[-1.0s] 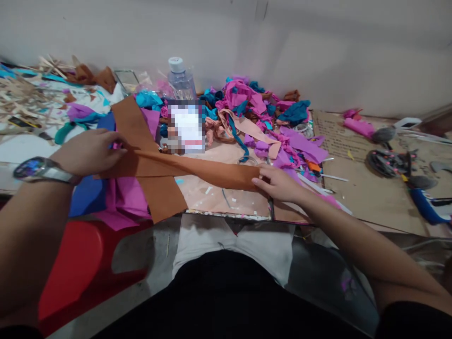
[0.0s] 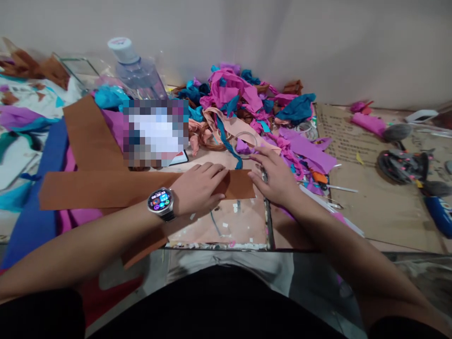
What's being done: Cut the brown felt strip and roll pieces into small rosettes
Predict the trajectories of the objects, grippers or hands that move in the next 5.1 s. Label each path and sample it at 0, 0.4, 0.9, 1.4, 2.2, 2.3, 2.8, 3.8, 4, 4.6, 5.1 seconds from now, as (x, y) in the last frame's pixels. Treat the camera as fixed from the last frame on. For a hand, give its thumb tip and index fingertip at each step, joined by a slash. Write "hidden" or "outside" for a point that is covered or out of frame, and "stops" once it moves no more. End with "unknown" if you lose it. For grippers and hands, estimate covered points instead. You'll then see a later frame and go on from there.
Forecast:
long brown felt strip: (145, 187) (140, 191) (138, 190) (139, 189) (152, 201) (160, 198) (193, 205) (157, 185) (163, 188) (154, 195) (152, 195)
left hand: (225, 193)/(230, 171) (221, 203)/(232, 180) (225, 207)/(236, 183) (220, 185)/(228, 180) (241, 223)/(247, 181) (233, 209)/(237, 193) (164, 222)/(164, 219) unknown
right hand: (249, 174)/(249, 158) (245, 181)/(244, 183) (244, 183)/(242, 184) (249, 180)/(244, 172) (256, 185)/(256, 184) (262, 178)/(262, 177) (286, 156)/(284, 159) (258, 179)/(259, 177) (255, 182)/(256, 181) (246, 195)/(251, 198) (248, 186)/(255, 191)

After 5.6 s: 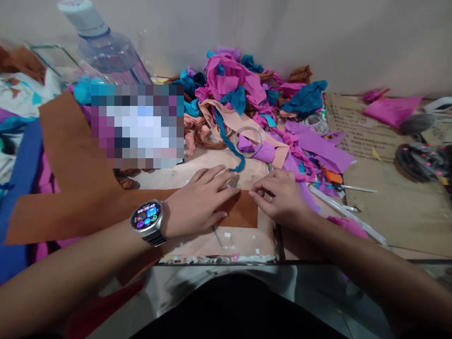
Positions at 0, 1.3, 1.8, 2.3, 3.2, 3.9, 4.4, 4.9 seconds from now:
long brown felt strip: (127, 209) (134, 211) stops
left hand: (226, 211)/(242, 193) (236, 222)/(244, 192) stops
right hand: (252, 193)/(253, 194) (253, 195)/(248, 194) (254, 194)/(247, 196) (255, 196)/(248, 198) (254, 198)/(248, 199) (257, 198)/(247, 199) (257, 199)/(248, 200) (260, 200)/(249, 201)

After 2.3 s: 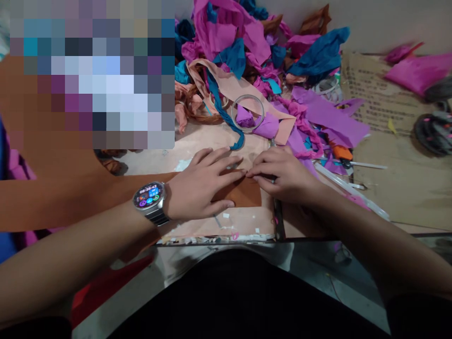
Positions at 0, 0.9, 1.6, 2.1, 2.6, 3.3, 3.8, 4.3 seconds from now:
right hand: (255, 176)/(248, 177) (254, 178)/(248, 178) (257, 177)/(247, 179) (258, 179)/(247, 180) (261, 179)/(249, 180) (264, 180)/(252, 179) (257, 186)/(249, 179) (256, 188)/(248, 180)

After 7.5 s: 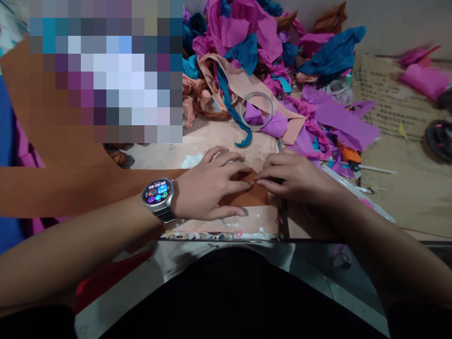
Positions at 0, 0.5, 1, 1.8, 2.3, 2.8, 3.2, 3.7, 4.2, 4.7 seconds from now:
left hand: (246, 215)/(252, 186) (245, 213)/(253, 187) (244, 211)/(251, 189) (246, 209)/(258, 177) unknown
right hand: (262, 180)/(256, 181) (261, 180)/(255, 181) (263, 179)/(255, 181) (267, 183)/(257, 182) (275, 176)/(256, 177) (277, 177)/(268, 186) (276, 177)/(267, 185) (276, 176)/(272, 186) (258, 178)/(251, 166) (254, 181)/(249, 169)

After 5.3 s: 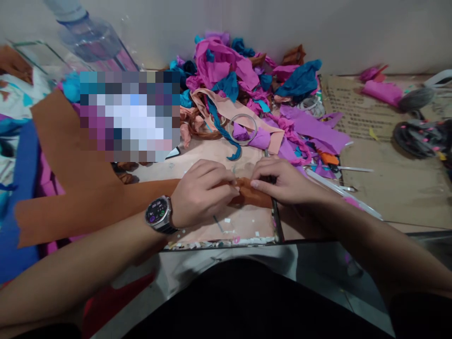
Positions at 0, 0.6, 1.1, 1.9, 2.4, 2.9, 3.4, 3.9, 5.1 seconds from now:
long brown felt strip: (140, 200) (144, 202) (185, 203) (185, 199) (184, 199) (185, 199) (184, 200) (185, 200) (176, 209)
left hand: (233, 193)/(236, 193) (251, 185)/(249, 180) (255, 161)/(249, 159) (250, 161)/(253, 156) (250, 156)/(251, 156) (252, 160)/(250, 156) (251, 161)/(247, 155) (252, 159)/(249, 155) (208, 195)/(200, 184)
right hand: (250, 185)/(253, 189) (252, 182)/(250, 182) (260, 163)/(256, 162) (260, 161)/(252, 158) (262, 164)/(250, 159) (259, 162)/(251, 158) (256, 162)/(252, 158) (253, 164)/(252, 166) (259, 169)/(258, 172)

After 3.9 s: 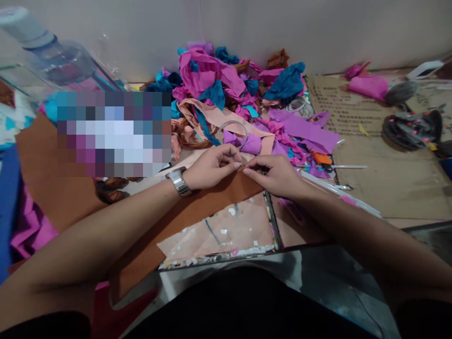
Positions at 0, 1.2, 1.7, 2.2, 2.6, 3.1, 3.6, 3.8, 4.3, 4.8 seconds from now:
long brown felt strip: (177, 216) (166, 227) (153, 202) (144, 190) (162, 205) (152, 198) (142, 198) stops
left hand: (244, 167)/(240, 163) (201, 208)/(192, 197) (108, 226)/(108, 193) (59, 202)/(61, 182) (206, 184)/(206, 171) (247, 174)/(239, 175) (242, 170)/(236, 174) (244, 168)/(236, 173) (243, 168)/(235, 173) (243, 170)/(239, 173)
right hand: (245, 171)/(245, 173) (250, 177)/(250, 180) (257, 160)/(259, 167) (253, 165)/(254, 170) (247, 176)/(245, 177) (248, 177)/(247, 179) (246, 175)/(249, 182) stops

